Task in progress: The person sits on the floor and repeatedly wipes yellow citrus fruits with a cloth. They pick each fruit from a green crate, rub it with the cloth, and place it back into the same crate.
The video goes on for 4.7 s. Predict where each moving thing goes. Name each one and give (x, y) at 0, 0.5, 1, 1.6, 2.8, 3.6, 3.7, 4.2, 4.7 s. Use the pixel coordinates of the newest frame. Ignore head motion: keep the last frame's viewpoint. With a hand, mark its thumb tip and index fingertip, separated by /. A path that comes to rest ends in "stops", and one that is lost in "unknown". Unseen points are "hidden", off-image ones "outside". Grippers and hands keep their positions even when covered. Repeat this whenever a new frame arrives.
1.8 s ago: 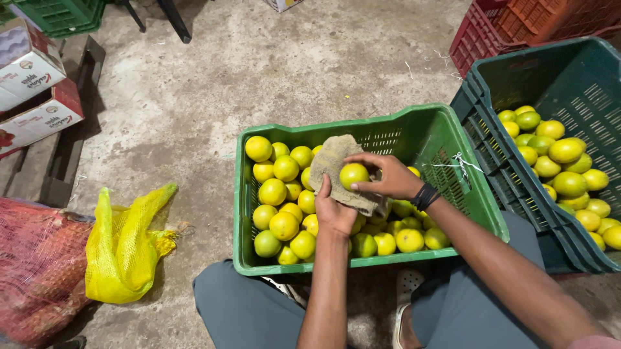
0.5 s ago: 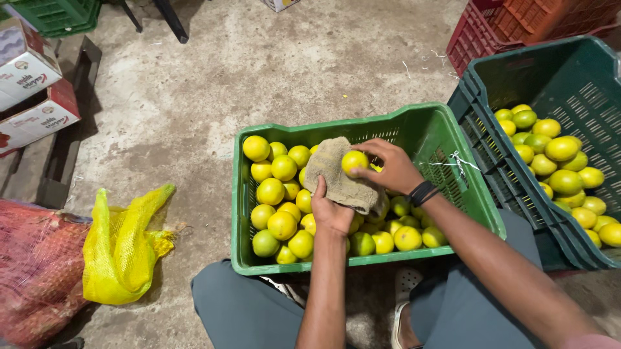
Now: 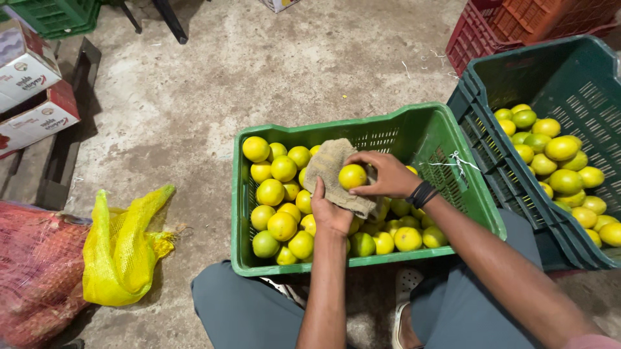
beige wiping cloth: (338, 177) (347, 193) (345, 190) (349, 188) (352, 182) (335, 173) (335, 172) (335, 174) (342, 178)
yellow citrus fruit: (352, 176) (354, 185) (353, 183) (365, 168) (475, 102) hidden hidden hidden hidden
left hand: (318, 177)/(336, 163) (333, 175)/(350, 169) (331, 175)/(349, 169) (333, 174)/(350, 168) (330, 174)/(346, 165) (305, 176)/(324, 161) (306, 176)/(324, 161) (305, 176)/(323, 161) (319, 175)/(335, 165)
right hand: (352, 193)/(348, 164) (356, 198)/(346, 176) (356, 199)/(346, 172) (358, 183)/(363, 151) (474, 97)/(488, 99) (367, 203)/(361, 198) (368, 199)/(363, 197) (381, 191)/(372, 180) (365, 155)/(378, 128)

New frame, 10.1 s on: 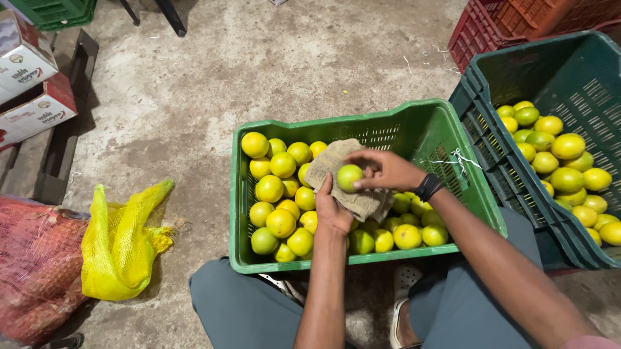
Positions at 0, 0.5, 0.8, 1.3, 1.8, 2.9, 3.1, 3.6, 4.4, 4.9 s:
beige wiping cloth: (344, 184) (338, 171) (343, 172) (345, 175) (339, 173) (341, 182) stops
yellow-green citrus fruit: (350, 177) (353, 176) (362, 162) (362, 168) (351, 179) (352, 167) (355, 167) (350, 173) (349, 166) (355, 168)
right hand: (357, 188)/(348, 163) (359, 189)/(348, 160) (360, 177)/(356, 146) (359, 187)/(354, 152) (353, 192)/(341, 157) (352, 185)/(349, 153) (356, 182)/(350, 151) (354, 188)/(344, 159) (352, 182)/(349, 151) (355, 188)/(346, 154)

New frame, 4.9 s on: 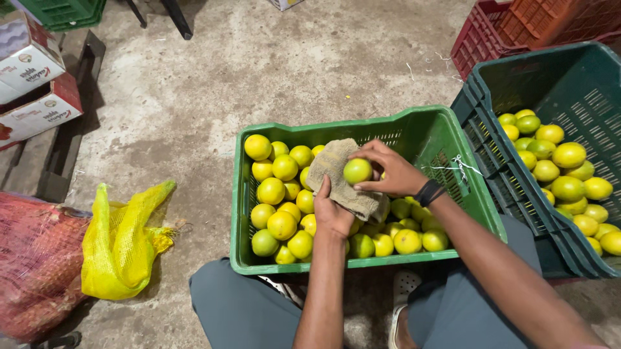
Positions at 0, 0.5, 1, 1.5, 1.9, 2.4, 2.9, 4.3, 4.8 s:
beige wiping cloth: (343, 182) (339, 180) (338, 180) (334, 172) (341, 173) (341, 174) (342, 174) (338, 171) (347, 167)
yellow-green citrus fruit: (357, 171) (357, 172) (352, 176) (353, 170) (363, 156) (355, 156) (357, 158) (355, 161) (425, 110)
right hand: (357, 190)/(349, 157) (359, 191)/(352, 159) (354, 192)/(348, 164) (355, 188)/(350, 157) (355, 174)/(365, 141) (357, 181)/(351, 143) (356, 180)/(352, 146) (356, 181)/(353, 145) (413, 124)/(437, 101)

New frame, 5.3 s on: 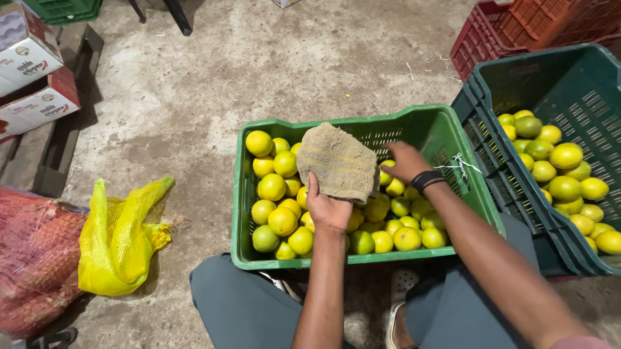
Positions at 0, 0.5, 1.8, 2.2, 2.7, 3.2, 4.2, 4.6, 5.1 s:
beige wiping cloth: (337, 164) (337, 165) (340, 170) (338, 160) (341, 162) (343, 164) (344, 171) (347, 176) (348, 177)
yellow citrus fruit: hidden hidden (349, 158) (349, 176) (351, 176) (352, 176) (355, 174) (357, 166) (356, 173)
left hand: (310, 174)/(327, 157) (311, 174)/(330, 158) (320, 169)/(338, 155) (320, 167)/(340, 154) (324, 167)/(343, 155) (323, 168)/(345, 157) (326, 170)/(347, 158) stops
right hand: (382, 167)/(383, 144) (385, 193)/(376, 174) (361, 156)/(358, 134) (355, 181)/(345, 155) (354, 185)/(346, 160) (357, 190)/(346, 163) (363, 185)/(354, 155) (363, 179)/(356, 147) (360, 188)/(350, 153)

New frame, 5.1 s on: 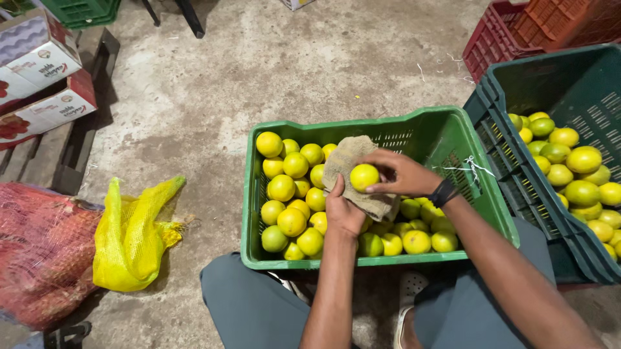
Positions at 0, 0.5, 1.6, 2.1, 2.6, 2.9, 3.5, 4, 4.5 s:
yellow citrus fruit: (365, 177) (363, 176) (374, 157) (369, 170) (369, 175) (373, 160) (368, 176) (366, 175) (372, 175)
right hand: (368, 193)/(359, 157) (365, 193)/(355, 158) (374, 177)/(376, 144) (369, 184)/(366, 153) (377, 188)/(368, 154) (371, 180)/(379, 146) (370, 184)/(365, 158) (371, 187)/(359, 154) (371, 192)/(363, 160)

